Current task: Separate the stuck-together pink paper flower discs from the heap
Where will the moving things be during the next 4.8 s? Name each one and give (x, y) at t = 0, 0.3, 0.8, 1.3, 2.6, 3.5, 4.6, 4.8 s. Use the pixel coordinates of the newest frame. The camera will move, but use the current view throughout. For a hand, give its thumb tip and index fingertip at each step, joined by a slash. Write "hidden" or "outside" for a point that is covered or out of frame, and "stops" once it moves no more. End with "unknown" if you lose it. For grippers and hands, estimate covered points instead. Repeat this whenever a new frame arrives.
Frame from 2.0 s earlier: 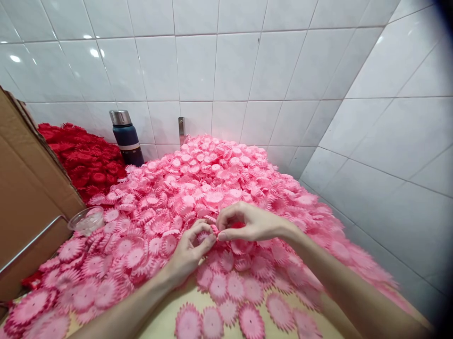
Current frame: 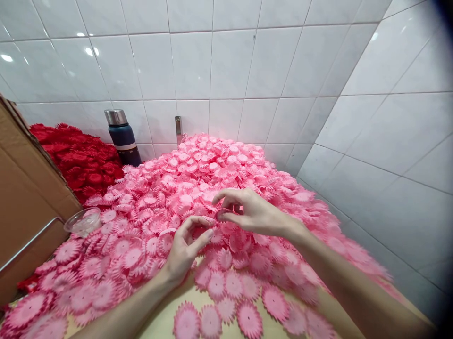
stack of pink paper flower discs: (215, 219) (210, 221) (205, 225) (207, 225) (207, 224) (208, 223) (207, 229) (207, 229)
left hand: (212, 230)/(210, 225) (212, 230)/(209, 224) (213, 230)/(211, 230) (213, 230)/(209, 224) (209, 229)/(212, 222) (211, 231)/(207, 220) (218, 240)/(217, 227) (220, 241)/(218, 230)
right hand: (220, 216)/(214, 213) (212, 218)/(209, 214) (206, 228)/(206, 215) (210, 225)/(211, 227) (207, 226)/(208, 222) (207, 222)/(209, 218) (203, 233)/(213, 221) (201, 235)/(221, 226)

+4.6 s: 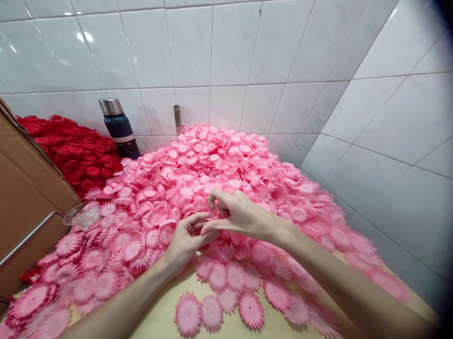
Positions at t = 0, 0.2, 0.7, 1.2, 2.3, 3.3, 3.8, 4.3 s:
left hand: (219, 233)/(218, 220) (221, 234)/(219, 222) (212, 222)/(210, 212) (209, 221)/(211, 214) (211, 218)/(213, 219) (209, 217)/(207, 217) (211, 218)/(206, 220) (212, 219)/(208, 223)
right hand: (204, 226)/(213, 213) (201, 228)/(222, 219) (221, 221)/(220, 216) (211, 220)/(224, 210) (216, 222)/(218, 214) (218, 214)/(215, 211) (221, 214)/(216, 216) (227, 212)/(224, 213)

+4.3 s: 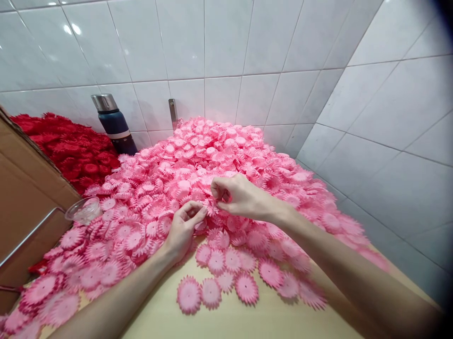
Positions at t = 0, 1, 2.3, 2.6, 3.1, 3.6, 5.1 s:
left hand: (209, 209)/(205, 213) (207, 209)/(201, 209) (204, 205)/(205, 206) (213, 212)/(208, 199) (203, 205)/(202, 193) (204, 206)/(205, 202) (200, 204)/(200, 198)
right hand: (223, 201)/(220, 202) (233, 171)/(228, 172) (204, 206)/(207, 206) (208, 187)/(205, 161) (215, 196)/(204, 196) (215, 203)/(208, 202) (206, 209)/(198, 197)

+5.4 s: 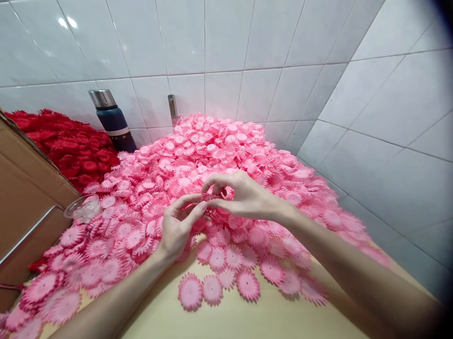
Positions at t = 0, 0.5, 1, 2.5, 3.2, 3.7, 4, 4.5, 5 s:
right hand: (212, 202)/(203, 197) (209, 203)/(207, 198) (204, 202)/(211, 192) (209, 199)/(205, 192) (211, 202)/(211, 199) (213, 202)/(216, 201) (203, 205)/(210, 194) (206, 189)/(200, 187) (208, 198)/(205, 194)

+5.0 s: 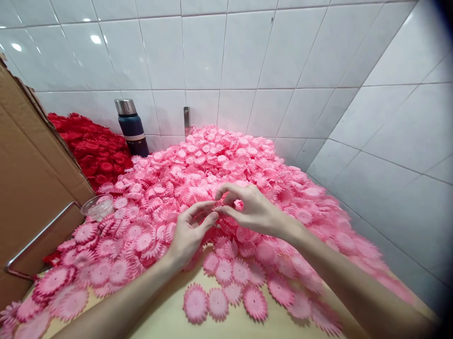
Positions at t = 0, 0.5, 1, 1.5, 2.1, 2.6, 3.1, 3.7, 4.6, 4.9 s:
right hand: (220, 207)/(217, 203) (222, 210)/(220, 208) (217, 210)/(221, 208) (223, 200)/(243, 196) (220, 208)/(214, 199) (221, 213)/(225, 208) (217, 214)/(227, 213) (214, 215)/(227, 212) (227, 222)/(230, 211) (226, 221)/(225, 209)

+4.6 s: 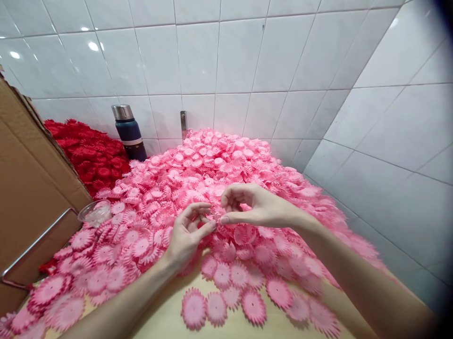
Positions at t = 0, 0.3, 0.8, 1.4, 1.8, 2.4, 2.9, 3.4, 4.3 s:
left hand: (218, 222)/(211, 208) (217, 223)/(210, 206) (220, 224)/(212, 209) (216, 223)/(209, 208) (217, 222)/(209, 208) (215, 222)/(209, 211) (222, 226)/(213, 210) (216, 218)/(216, 220) (216, 218)/(216, 210)
right hand: (222, 225)/(226, 213) (222, 224)/(221, 212) (235, 222)/(234, 216) (226, 229)/(220, 216) (229, 218)/(230, 216) (240, 202)/(233, 206) (227, 217)/(223, 217) (226, 215)/(225, 219) (216, 210)/(223, 204)

